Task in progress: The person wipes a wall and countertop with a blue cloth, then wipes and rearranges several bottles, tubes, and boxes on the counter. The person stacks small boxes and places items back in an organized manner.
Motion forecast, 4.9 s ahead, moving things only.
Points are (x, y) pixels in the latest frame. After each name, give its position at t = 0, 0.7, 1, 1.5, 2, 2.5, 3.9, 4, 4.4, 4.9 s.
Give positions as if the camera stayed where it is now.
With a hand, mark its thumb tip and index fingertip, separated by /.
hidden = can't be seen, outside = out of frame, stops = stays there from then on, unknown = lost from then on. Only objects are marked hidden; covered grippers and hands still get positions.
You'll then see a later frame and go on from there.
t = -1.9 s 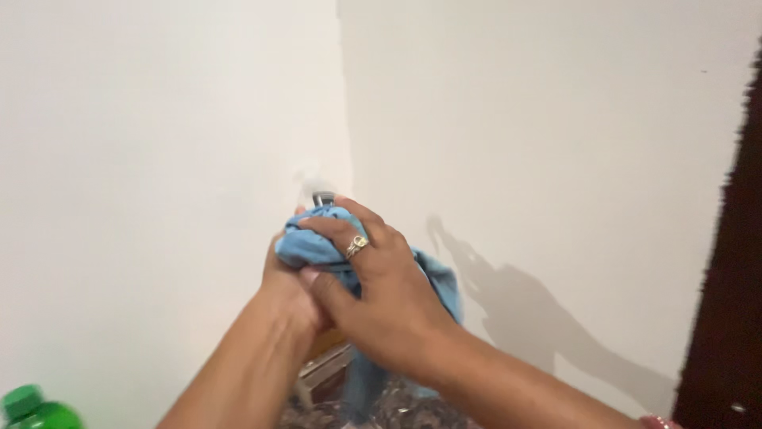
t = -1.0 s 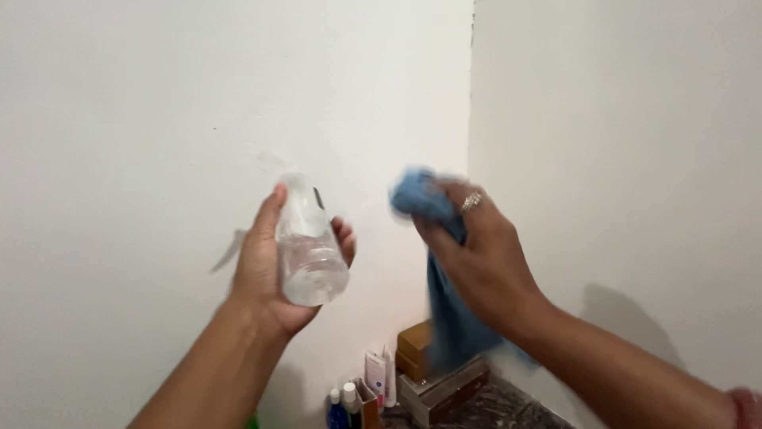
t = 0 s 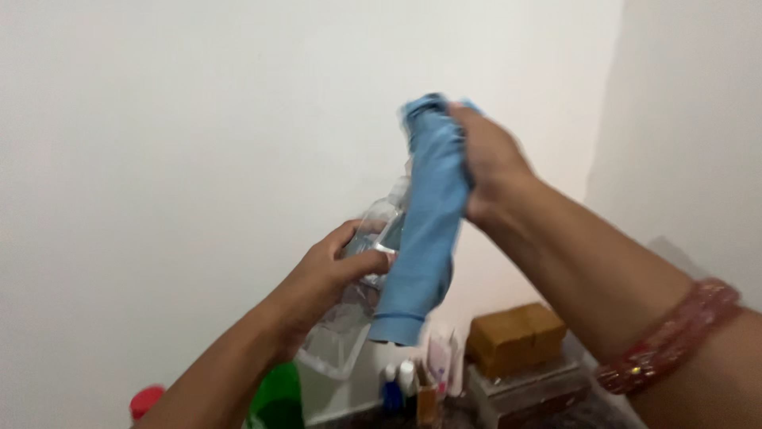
blue cloth: (426, 220) (529, 425) outside outside outside outside (320, 388) (327, 392) (296, 402) (276, 381)
clear spray bottle with black label: (360, 274) (417, 335) (415, 354) (387, 353) (393, 352) (392, 350) (332, 345) stops
green plastic bottle: (276, 399) (276, 399) (276, 399) (276, 399) (276, 399) (276, 399) outside outside outside (277, 417)
left hand: (395, 254)/(383, 241) (433, 344)/(396, 322) (429, 365)/(395, 345) (403, 401)/(384, 380) (407, 399)/(389, 380) (405, 409)/(373, 380) (327, 339)/(331, 323) (329, 339)/(334, 323) (307, 348)/(317, 335) (262, 348)/(275, 342)
right hand: (451, 114)/(437, 133) (473, 371)/(490, 359) (465, 389)/(488, 362) (438, 394)/(462, 393) (449, 399)/(468, 386) (453, 398)/(478, 376) (274, 323)/(287, 301) (284, 329)/(298, 308) (276, 351)/(278, 328) (274, 317)/(288, 318)

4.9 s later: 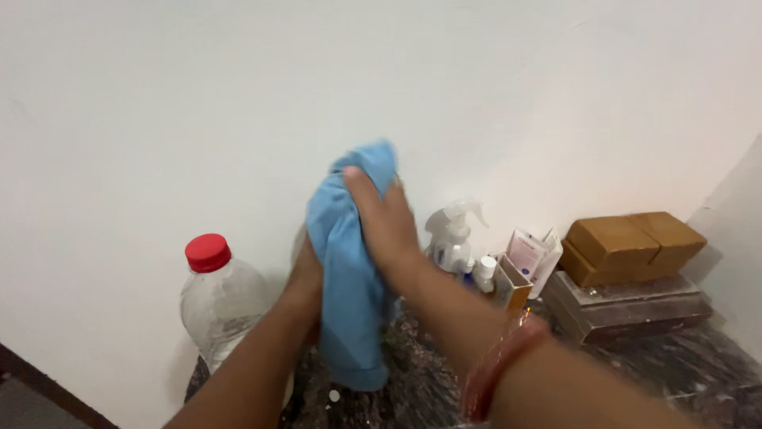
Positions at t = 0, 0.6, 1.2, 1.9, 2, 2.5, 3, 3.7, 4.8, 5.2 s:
blue cloth: (348, 256) (434, 269) outside (441, 134) (436, 130) (587, 74) (417, 75) (378, 80) outside (405, 194)
green plastic bottle: (352, 300) (348, 248) (470, 209) outside (336, 26) (450, 8) (418, 62) outside (454, 133) outside
left hand: (341, 215)/(348, 212) (386, 254)/(335, 226) outside/(521, 41) outside outside outside outside outside outside/(422, 12) outside
right hand: (356, 180)/(364, 186) (464, 177)/(458, 186) outside (457, 85)/(422, 101) (491, 49)/(462, 75) outside outside (389, 6)/outside outside (388, 180)/outside

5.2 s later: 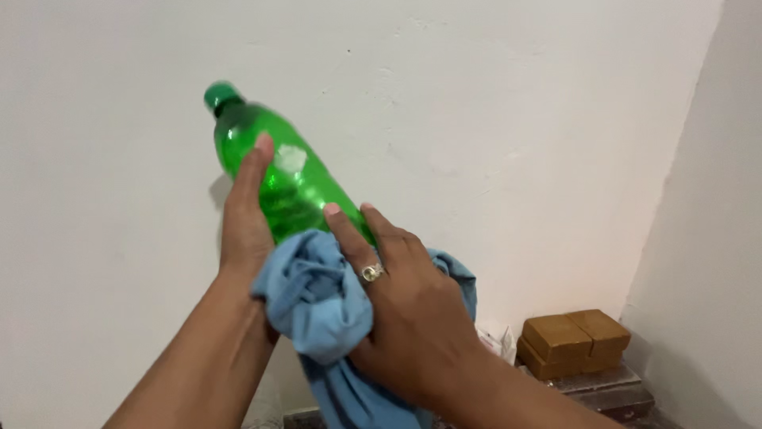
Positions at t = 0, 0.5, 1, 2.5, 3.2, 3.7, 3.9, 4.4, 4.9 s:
blue cloth: (324, 307) (340, 232) (415, 352) outside (390, 335) (295, 414) (300, 407) (291, 425) (266, 408)
green plastic bottle: (292, 191) (354, 272) (351, 258) (366, 353) (372, 366) (379, 379) stops
left hand: (238, 132)/(298, 148) (317, 169)/(353, 180) (362, 200)/(335, 204) (390, 415)/(353, 388) (313, 292)/(294, 245) (320, 392)/(325, 364) (310, 388)/(321, 362) (290, 379)/(314, 360) (306, 387)/(309, 351)
right hand: (319, 299)/(335, 183) (316, 127)/(334, 161) (423, 314)/(417, 281) outside/(446, 419) (358, 298)/(366, 273) (282, 373)/(284, 349) (273, 354)/(285, 359) (266, 376)/(269, 342) (266, 376)/(266, 337)

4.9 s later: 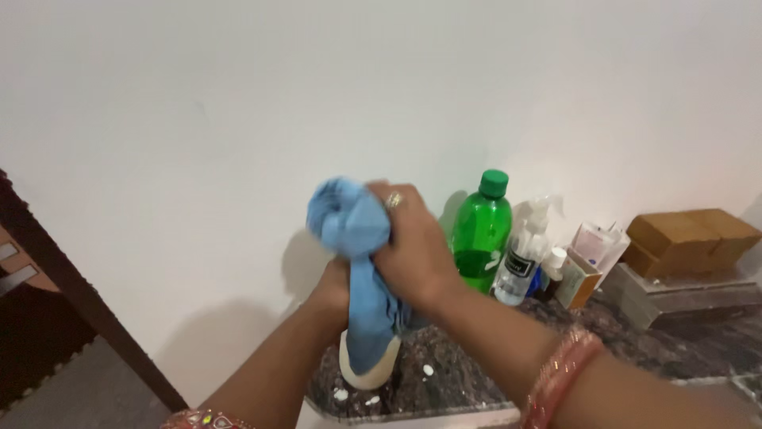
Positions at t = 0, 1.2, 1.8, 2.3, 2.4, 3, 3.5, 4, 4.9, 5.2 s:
blue cloth: (363, 262) (475, 240) outside hidden hidden hidden hidden (666, 198) (519, 316) (519, 316)
clear red-capped bottle of white liquid: (367, 328) (434, 293) outside outside outside hidden outside outside (718, 39) outside
left hand: (386, 256)/(383, 227) (453, 293)/(425, 245) outside outside outside outside outside outside (712, 49)/(598, 33) outside
right hand: (363, 231)/(363, 191) (456, 207)/(453, 181) (637, 150)/outside outside outside/(681, 10) outside outside (598, 131)/(539, 195) outside/(656, 62) outside

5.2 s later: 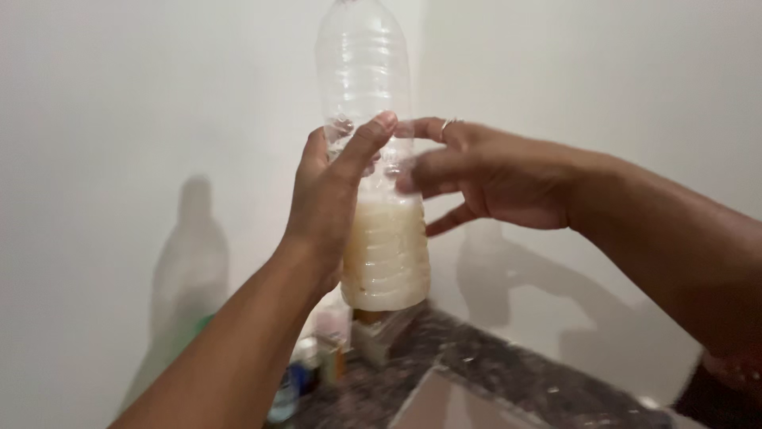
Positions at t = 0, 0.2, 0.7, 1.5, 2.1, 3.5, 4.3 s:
green plastic bottle: outside outside hidden hidden hidden outside (522, 265)
clear red-capped bottle of white liquid: (375, 161) (445, 150) (461, 206) (444, 242) (471, 241) stops
left hand: (383, 126)/(355, 129) (469, 130)/(418, 124) (467, 221)/(431, 197) (445, 254)/(416, 226) (436, 247)/(406, 214) (188, 355)/(187, 311) (475, 235)/(461, 206)
right hand: (402, 178)/(400, 139) (456, 186)/(463, 139) (459, 245)/(464, 204) (435, 276)/(456, 242) (448, 258)/(462, 232) (225, 359)/(213, 319) (487, 221)/(486, 200)

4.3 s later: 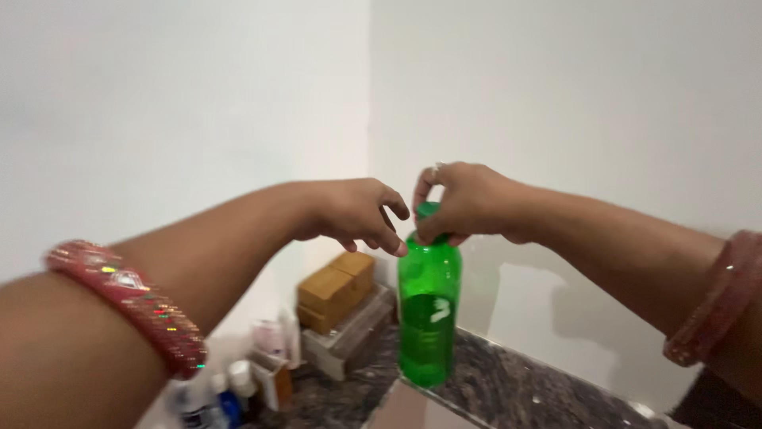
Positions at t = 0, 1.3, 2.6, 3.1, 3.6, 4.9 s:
clear spray bottle with black label: (196, 405) (196, 405) (196, 405) (196, 405) (200, 416) (533, 277)
green plastic bottle: (429, 300) (485, 266) (469, 269) stops
left hand: (405, 255)/(401, 219) (440, 237)/(444, 208) (367, 231)/(394, 200) (220, 334)/(235, 303) (174, 370)/(167, 363) (492, 229)/(470, 195)
right hand: (418, 239)/(423, 213) (482, 261)/(483, 213) (400, 211)/(411, 185) (233, 324)/(244, 289) (212, 369)/(197, 340) (523, 209)/(529, 206)

